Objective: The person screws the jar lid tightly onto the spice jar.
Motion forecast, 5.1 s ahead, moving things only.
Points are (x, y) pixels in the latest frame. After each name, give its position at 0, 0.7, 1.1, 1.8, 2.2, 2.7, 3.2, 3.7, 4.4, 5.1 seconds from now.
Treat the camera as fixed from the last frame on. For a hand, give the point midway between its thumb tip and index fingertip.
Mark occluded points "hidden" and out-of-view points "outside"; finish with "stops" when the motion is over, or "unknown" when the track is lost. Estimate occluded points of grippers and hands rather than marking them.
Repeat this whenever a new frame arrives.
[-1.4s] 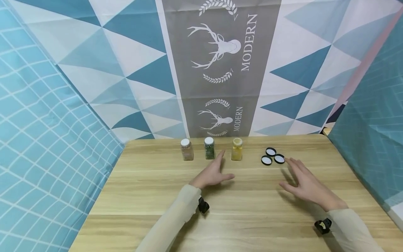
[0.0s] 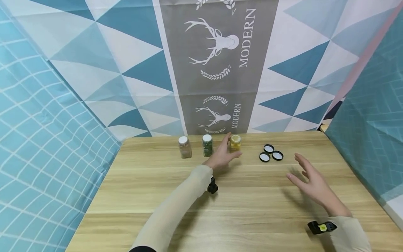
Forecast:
yellow spice jar: (235, 145) (236, 146) (235, 146) (236, 152) (235, 154) (236, 159) (237, 162) (235, 166) (232, 170) (229, 177)
left hand: (233, 143) (235, 143) (235, 143) (236, 150) (235, 152) (236, 158) (236, 163) (234, 167) (232, 172) (229, 179)
right hand: (290, 164) (285, 166) (280, 167) (264, 167) (255, 163) (245, 157) (235, 159) (233, 163) (230, 168) (227, 178)

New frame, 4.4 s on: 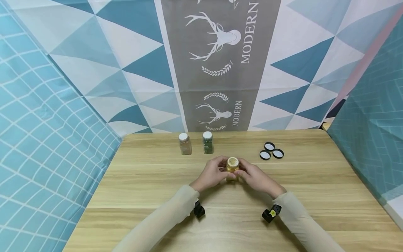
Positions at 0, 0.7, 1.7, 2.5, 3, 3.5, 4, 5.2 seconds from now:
yellow spice jar: (232, 168) (229, 175) (228, 184) (228, 186) stops
left hand: (232, 169) (229, 176) (228, 183) stops
right hand: (230, 166) (227, 176) (226, 185) (226, 188) (225, 187) (224, 185) (226, 184) (265, 150)

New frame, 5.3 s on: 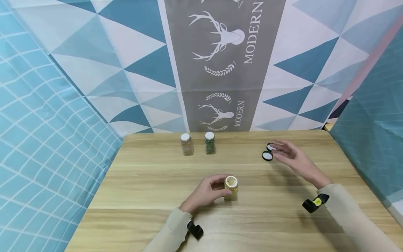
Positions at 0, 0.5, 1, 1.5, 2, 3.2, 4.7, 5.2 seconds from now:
right hand: (273, 148) (283, 143) (287, 145) (287, 148) (283, 151) (276, 152) (274, 156) (272, 157)

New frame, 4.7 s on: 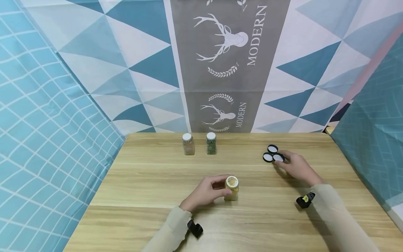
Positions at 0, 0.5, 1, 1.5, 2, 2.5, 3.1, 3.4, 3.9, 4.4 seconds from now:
black jar lid with white lining: (278, 157) (275, 159) (274, 159) (272, 158) (269, 161) (266, 161) (264, 162) stops
right hand: (274, 157) (273, 158) (271, 158) (270, 157) (266, 160) (262, 160) (261, 161) stops

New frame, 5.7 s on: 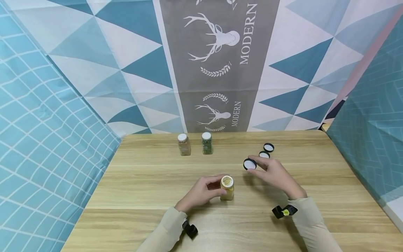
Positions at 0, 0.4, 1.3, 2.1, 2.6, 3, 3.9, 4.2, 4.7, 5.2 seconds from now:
black jar lid with white lining: (250, 165) (248, 165) (244, 169) (242, 171) (240, 173) (240, 176) stops
right hand: (245, 165) (244, 166) (239, 170) (237, 172) (236, 174) (235, 177) stops

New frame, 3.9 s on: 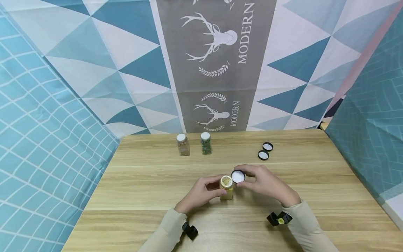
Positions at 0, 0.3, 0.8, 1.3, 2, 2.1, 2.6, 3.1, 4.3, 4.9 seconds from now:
black jar lid with white lining: (238, 176) (238, 175) (238, 176) (239, 176) (238, 175) (238, 175) (234, 176) (229, 180) stops
right hand: (232, 179) (233, 177) (233, 178) (233, 178) (232, 177) (232, 178) (229, 179) (224, 186) (220, 188) (220, 187)

